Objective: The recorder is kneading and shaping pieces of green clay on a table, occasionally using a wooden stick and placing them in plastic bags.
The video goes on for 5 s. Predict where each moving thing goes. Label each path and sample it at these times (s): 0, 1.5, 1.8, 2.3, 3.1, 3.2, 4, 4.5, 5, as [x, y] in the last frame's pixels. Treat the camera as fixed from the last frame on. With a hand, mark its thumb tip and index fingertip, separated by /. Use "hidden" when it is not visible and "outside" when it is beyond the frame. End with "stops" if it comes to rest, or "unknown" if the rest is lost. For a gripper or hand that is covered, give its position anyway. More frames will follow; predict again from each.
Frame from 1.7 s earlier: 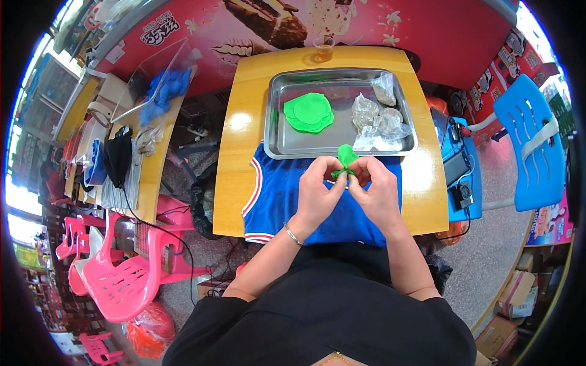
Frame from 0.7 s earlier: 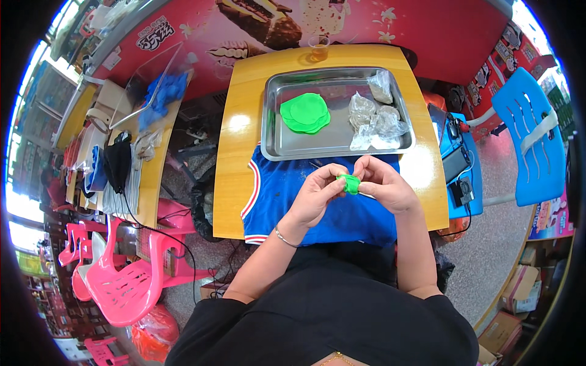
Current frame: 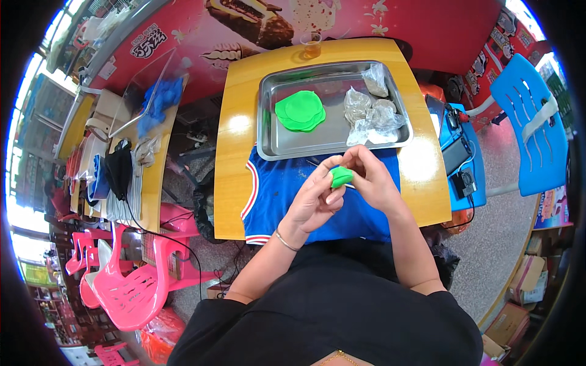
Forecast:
green fabric pouch: [341, 177] [342, 176] [336, 174] [340, 174] [334, 173] [336, 177] [327, 169] [335, 184] [350, 185]
left hand: [337, 173]/[342, 163] [339, 176]/[339, 172] [331, 167]/[330, 168] [325, 168]/[331, 172] [319, 171]/[327, 173] [317, 171]/[326, 175] [312, 167]/[321, 162] [330, 182]/[334, 179] [349, 212]/[343, 201]
right hand: [350, 171]/[349, 160] [351, 171]/[353, 165] [344, 180]/[349, 167] [353, 167]/[356, 162] [348, 174]/[354, 163] [350, 173]/[357, 164] [345, 173]/[348, 163] [347, 176]/[350, 174] [352, 164]/[355, 166]

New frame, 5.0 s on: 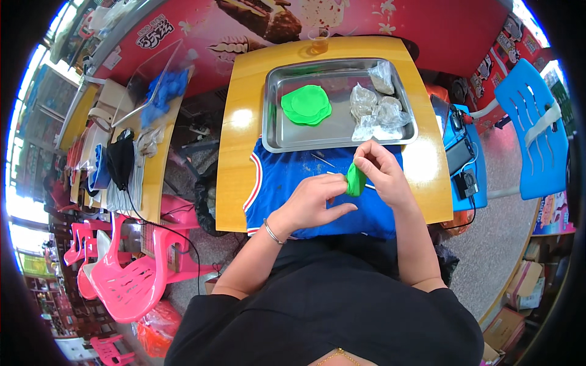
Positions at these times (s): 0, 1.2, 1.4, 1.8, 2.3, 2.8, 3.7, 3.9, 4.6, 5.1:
green fabric pouch: [355, 179] [336, 161] [339, 165] [346, 183] [340, 205] [337, 188] [291, 172] [290, 171] [306, 185] [301, 181]
wooden stick: [368, 187] [368, 187] [368, 187] [368, 187] [368, 187] [353, 179] [331, 168] [327, 173] [323, 183] [315, 183]
left hand: [354, 207]/[347, 195] [333, 164]/[332, 155] [332, 165]/[329, 161] [340, 180]/[333, 178] [339, 190]/[332, 186] [326, 175]/[324, 171] [273, 155]/[286, 151] [269, 154]/[285, 147] [298, 176]/[313, 156] [281, 172]/[298, 147]
right hand: [358, 158]/[360, 160] [349, 164]/[358, 159] [343, 169]/[349, 150] [360, 153]/[363, 141] [353, 189]/[357, 172] [356, 169]/[365, 154] [356, 170]/[352, 162] [354, 172]/[349, 164] [342, 184]/[342, 179] [341, 182]/[340, 178]

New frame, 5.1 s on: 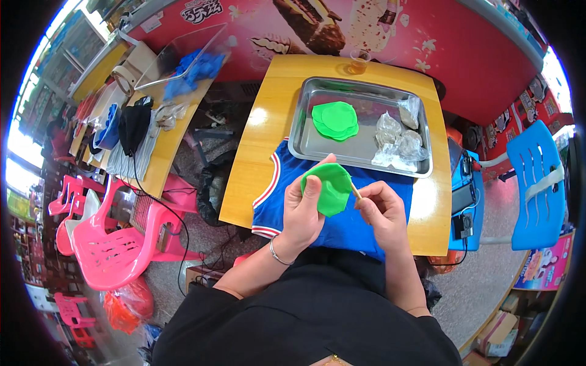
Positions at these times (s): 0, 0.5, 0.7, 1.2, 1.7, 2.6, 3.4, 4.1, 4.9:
green fabric pouch: [330, 188] [361, 192] [360, 193] [369, 196] [364, 187] [362, 182] [349, 191] [347, 195] [337, 187]
wooden stick: [356, 192] hidden hidden hidden hidden [376, 205] [373, 200] [371, 195] [362, 196]
left hand: [315, 176]/[333, 157] [339, 185]/[341, 176] [341, 187]/[342, 183] [347, 195]/[353, 189] [353, 195]/[354, 181] [345, 185]/[351, 183] [343, 182]/[347, 180] [344, 186]/[348, 175] [314, 161]/[331, 158]
right hand: [363, 198]/[362, 194] [359, 203]/[354, 200] [361, 203]/[356, 191] [374, 201]/[367, 190] [372, 198]/[367, 182] [378, 194]/[378, 191] [373, 196]/[371, 193] [371, 198]/[370, 194] [368, 199]/[367, 194]

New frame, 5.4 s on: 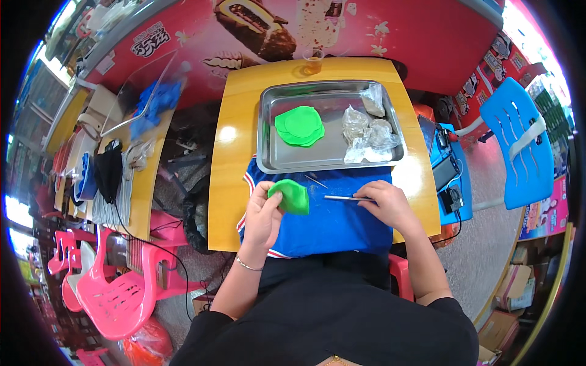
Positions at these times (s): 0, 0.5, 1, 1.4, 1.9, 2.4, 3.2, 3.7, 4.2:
green fabric pouch: [291, 197] [280, 222] [299, 227] [317, 228] [304, 229] [318, 233] [317, 240] [308, 235] [316, 235]
clear plastic bag of brownish filling: [373, 100] [371, 101] [342, 154] [331, 208] [346, 175] [312, 195] [317, 190] [338, 187] [320, 201]
left hand: [282, 190]/[280, 185] [274, 196]/[280, 201] [311, 191]/[313, 178] [327, 191]/[327, 194] [301, 184]/[306, 187] [335, 202]/[335, 178] [331, 207]/[329, 187] [307, 194]/[325, 172] [326, 194]/[332, 188]
right hand: [366, 195]/[364, 191] [379, 106]/[381, 97] [363, 143]/[350, 118] [348, 203]/[339, 180] [349, 157]/[353, 146] [347, 176]/[333, 157] [351, 164]/[344, 154] [351, 158]/[350, 150] [348, 168]/[342, 158]

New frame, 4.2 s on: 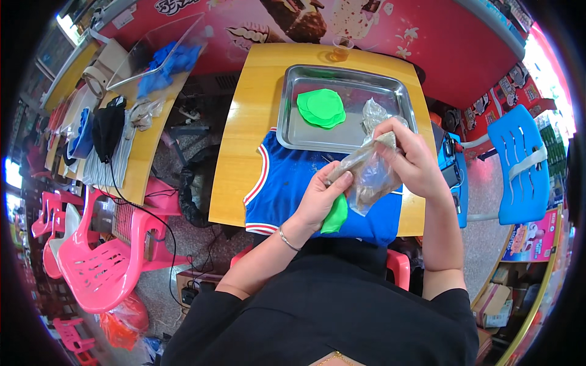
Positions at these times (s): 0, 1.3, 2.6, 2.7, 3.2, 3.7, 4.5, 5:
green fabric pouch: [335, 214] [336, 177] [348, 189] [349, 189] [348, 189] [348, 194] stops
clear plastic bag of brownish filling: [368, 172] [387, 176] [377, 178] [375, 178] [375, 180] [377, 182] [379, 184] [375, 193]
left hand: [352, 173]/[357, 169] [329, 160]/[331, 161] [353, 176]/[354, 173] [356, 176]/[358, 176] [364, 185]/[361, 183] [364, 183]/[360, 181] [355, 175]/[361, 179] [357, 172]/[366, 174]
right hand: [381, 149]/[378, 139] [378, 187]/[384, 170] [369, 184]/[379, 175] [370, 185]/[380, 169] [369, 191]/[383, 188] [375, 177]/[379, 167] [373, 185]/[381, 179] [370, 193]/[375, 189]

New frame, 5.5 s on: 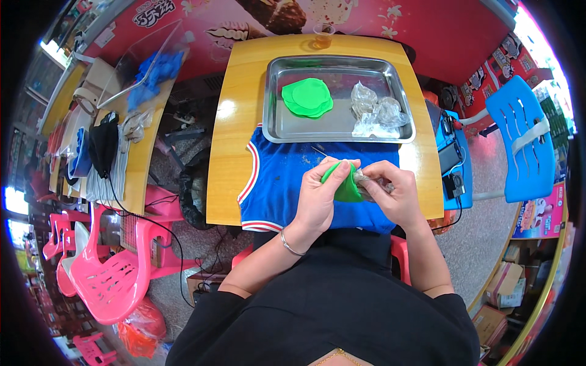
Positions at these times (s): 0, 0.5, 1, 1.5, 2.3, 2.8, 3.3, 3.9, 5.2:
green fabric pouch: [344, 183] [345, 183] [339, 189] [340, 182] [338, 174] [346, 181] [358, 190] [366, 200] [352, 187]
clear plastic bag of brownish filling: [372, 182] [370, 186] [361, 184] [363, 171] [363, 167] [367, 167] [368, 164] [366, 169] [373, 184]
left hand: [348, 162]/[359, 163] [361, 173]/[366, 165] [342, 166]/[346, 171] [343, 163]/[348, 167] [350, 172]/[346, 164] [353, 175]/[353, 165] [344, 166]/[360, 164] [365, 181]/[372, 176] [351, 165]/[363, 164]
right hand: [368, 175]/[368, 175] [361, 183]/[366, 178] [363, 192]/[357, 180] [358, 176]/[363, 167] [360, 171]/[360, 159] [367, 172]/[365, 151] [370, 153]/[374, 136] [365, 152]/[356, 142] [369, 183]/[372, 178]

